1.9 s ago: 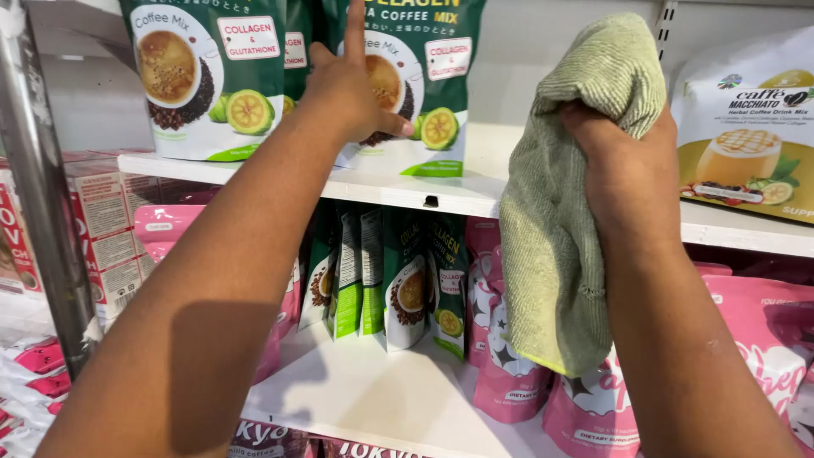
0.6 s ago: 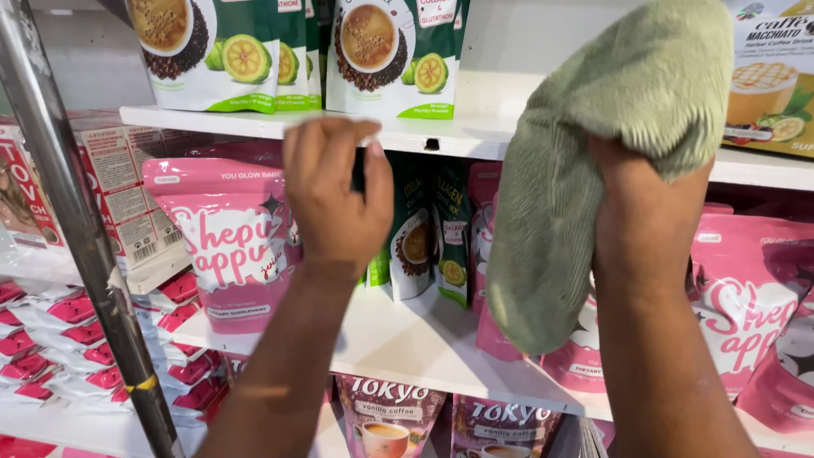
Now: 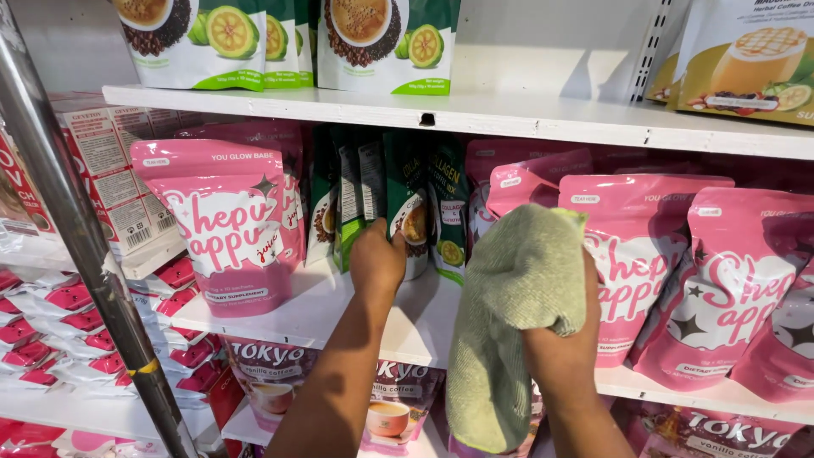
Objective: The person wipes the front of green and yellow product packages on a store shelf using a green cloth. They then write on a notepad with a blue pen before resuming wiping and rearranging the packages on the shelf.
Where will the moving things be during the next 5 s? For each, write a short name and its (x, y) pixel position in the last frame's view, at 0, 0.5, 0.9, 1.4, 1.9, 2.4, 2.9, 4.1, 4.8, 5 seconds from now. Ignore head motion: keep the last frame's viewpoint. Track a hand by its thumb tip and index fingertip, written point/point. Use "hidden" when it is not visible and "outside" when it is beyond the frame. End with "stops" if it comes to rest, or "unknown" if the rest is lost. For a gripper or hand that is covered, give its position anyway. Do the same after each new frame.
green cleaning cloth: (511, 312) (438, 322) (424, 279) (410, 318) (437, 331) (524, 298) (567, 295) (563, 312) (485, 358) (552, 299)
green collagen coffee pouch: (407, 204) (407, 239) (388, 264) (386, 253) (367, 242) (457, 272) (387, 239) (483, 257) (506, 252) (505, 260)
left hand: (402, 234)/(389, 228) (393, 294)/(373, 252) (367, 316)/(389, 300) (361, 318)/(373, 296) (356, 324)/(371, 300) (422, 333)/(409, 280) (374, 326)/(376, 290) (446, 373)/(440, 317) (438, 359)/(433, 310) (448, 344)/(459, 324)
right hand: (514, 297)/(556, 237) (439, 341)/(453, 284) (406, 293)/(426, 226) (379, 342)/(398, 268) (416, 333)/(420, 298) (485, 274)/(500, 254) (489, 274)/(534, 235) (519, 299)/(587, 239) (413, 391)/(419, 323) (464, 312)/(520, 210)

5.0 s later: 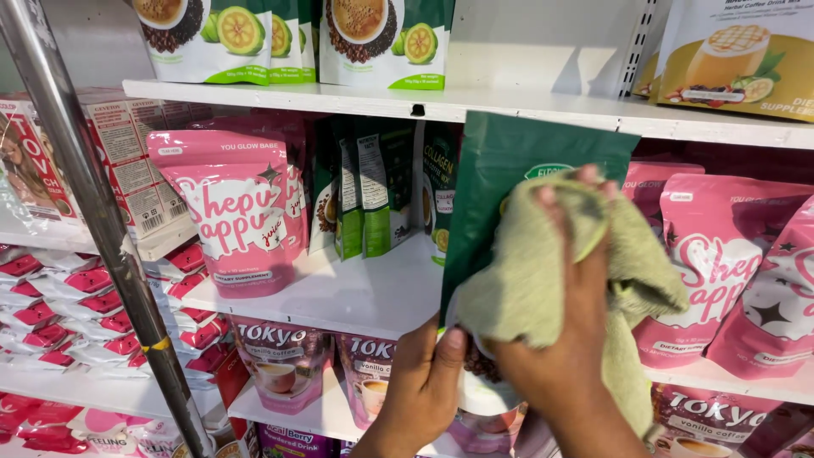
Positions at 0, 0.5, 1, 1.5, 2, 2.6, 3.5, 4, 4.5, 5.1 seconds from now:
green cleaning cloth: (566, 280) (569, 242) (455, 98) (451, 97) (410, 108) (455, 148) (438, 323) (408, 323) (424, 305) (421, 293)
green collagen coffee pouch: (515, 248) (526, 56) outside outside outside (360, 96) stops
green collagen coffee pouch: (378, 187) (378, 187) (378, 187) (378, 187) (378, 187) (378, 187) (384, 194) (388, 230) (367, 253) (375, 259)
left hand: (460, 329)/(470, 310) (505, 203)/(408, 82) (397, 54)/outside (375, 63)/outside (375, 55)/outside (342, 42)/(338, 14) (377, 237)/(370, 232) (365, 291)/(362, 253) (346, 299)/(345, 259) (361, 305)/(366, 271)
right hand: (480, 294)/(536, 194) (540, 237)/(648, 115) (450, 93)/outside (430, 79)/outside (381, 130)/(378, 41) (424, 139)/(468, 57) (423, 323)/(444, 263) (370, 358)/(403, 271) (400, 298)/(425, 248) (404, 257)/(398, 243)

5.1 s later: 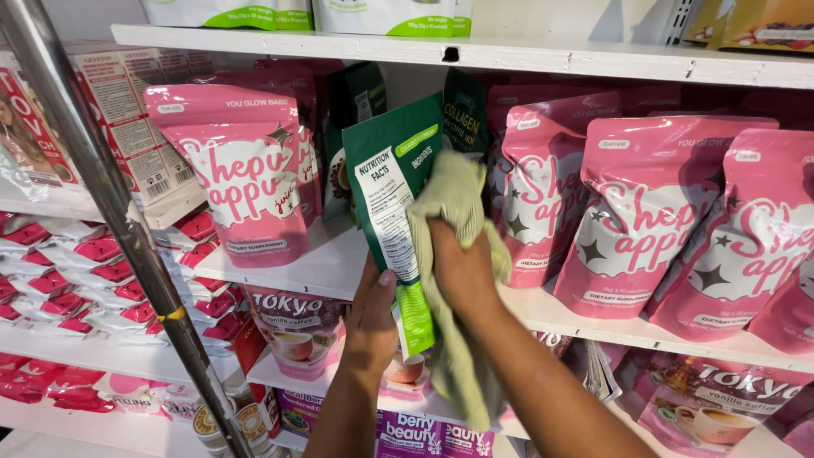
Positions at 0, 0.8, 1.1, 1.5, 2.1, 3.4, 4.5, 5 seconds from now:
green cleaning cloth: (452, 261) (598, 259) (505, 310) (514, 231) (542, 263) (571, 58) (526, 33) (547, 40)
green collagen coffee pouch: (401, 223) (482, 257) (461, 228) (471, 251) (497, 251) outside outside outside
left hand: (386, 274)/(391, 237) (436, 322)/(441, 274) (409, 286)/(432, 253) (423, 296)/(439, 267) (445, 305)/(470, 274) outside outside outside
right hand: (434, 221)/(426, 205) (566, 220)/(597, 193) (451, 321)/(481, 253) (460, 261)/(506, 152) (466, 261)/(506, 167) (546, 20)/outside (488, 8)/outside outside

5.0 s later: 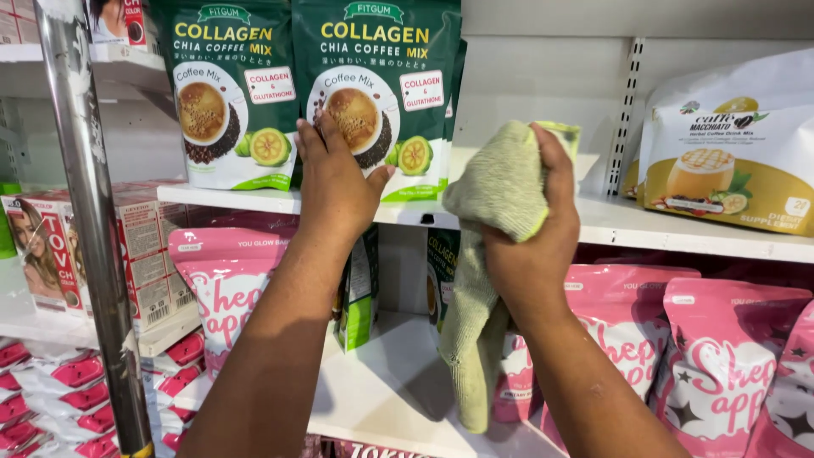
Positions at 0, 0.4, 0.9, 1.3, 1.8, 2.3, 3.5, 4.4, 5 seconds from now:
green cleaning cloth: (490, 235) (527, 340) (460, 425) (455, 427) (466, 432) outside (441, 455) outside (557, 451)
green collagen coffee pouch: (375, 89) (367, 130) (381, 210) stops
green collagen coffee pouch: (360, 290) (360, 290) (360, 290) (379, 292) (387, 341) (403, 366) (374, 403) (437, 400) (442, 441)
left hand: (391, 172)/(318, 112) (387, 216)/(337, 165) (392, 338)/(375, 301) (394, 354)/(373, 315) (391, 404)/(368, 359) (384, 449)/(397, 409) (335, 430)/(362, 403) outside/(444, 425) outside/(414, 447)
right hand: (474, 205)/(529, 131) (526, 320)/(582, 251) (444, 421)/(474, 359) (436, 432)/(459, 363) (450, 421)/(471, 365) outside/(395, 423) (438, 450)/(435, 395) outside/(459, 440) (517, 411)/(540, 382)

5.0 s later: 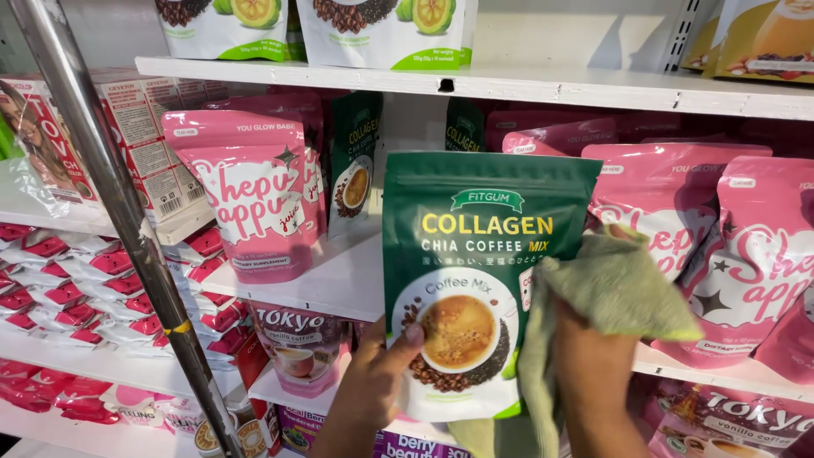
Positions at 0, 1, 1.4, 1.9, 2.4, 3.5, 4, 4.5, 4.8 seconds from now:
green cleaning cloth: (585, 312) (453, 372) (525, 259) (567, 349) (698, 161) (740, 131) (765, 98) (762, 78) (751, 88)
green collagen coffee pouch: (477, 286) (427, 256) (433, 279) (496, 148) outside outside outside outside outside
left hand: (419, 327)/(435, 314) (382, 341)/(395, 311) (384, 356)/(401, 317) (376, 221)/(394, 196) outside (592, 37)/outside (606, 1)/outside (583, 29)/outside (584, 42)/(598, 8)
right hand: (545, 277)/(573, 248) (409, 394)/(409, 360) (456, 243)/(489, 180) (612, 240)/(584, 236) (656, 101)/outside outside outside outside outside

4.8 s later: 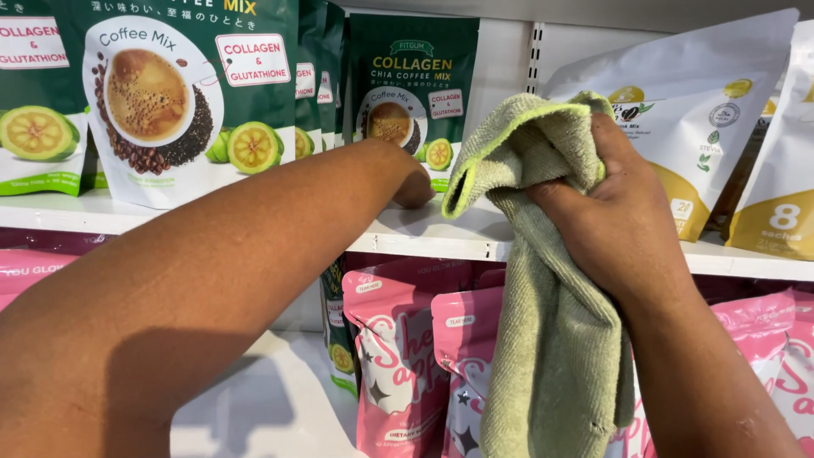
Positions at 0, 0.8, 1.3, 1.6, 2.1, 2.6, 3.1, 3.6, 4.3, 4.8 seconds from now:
green cleaning cloth: (541, 261) (540, 275) (585, 381) outside outside outside outside outside outside outside
green collagen coffee pouch: (410, 102) (374, 134) stops
green collagen coffee pouch: hidden hidden hidden (175, 301) (195, 294) (246, 391) (255, 370) (259, 326) (200, 379) (203, 398)
left hand: (432, 192)/(444, 162) (489, 117)/(474, 135) (239, 246)/(255, 222) (184, 350)/(180, 334) (210, 361)/(174, 328) outside/(152, 436) outside/(216, 440) outside outside outside/(167, 415)
right hand: (528, 184)/(544, 131) (531, 189)/(550, 131) (628, 444)/(626, 369) outside/(387, 382) outside/(280, 428) outside/(297, 427) outside outside/(72, 430) outside outside/(308, 402)

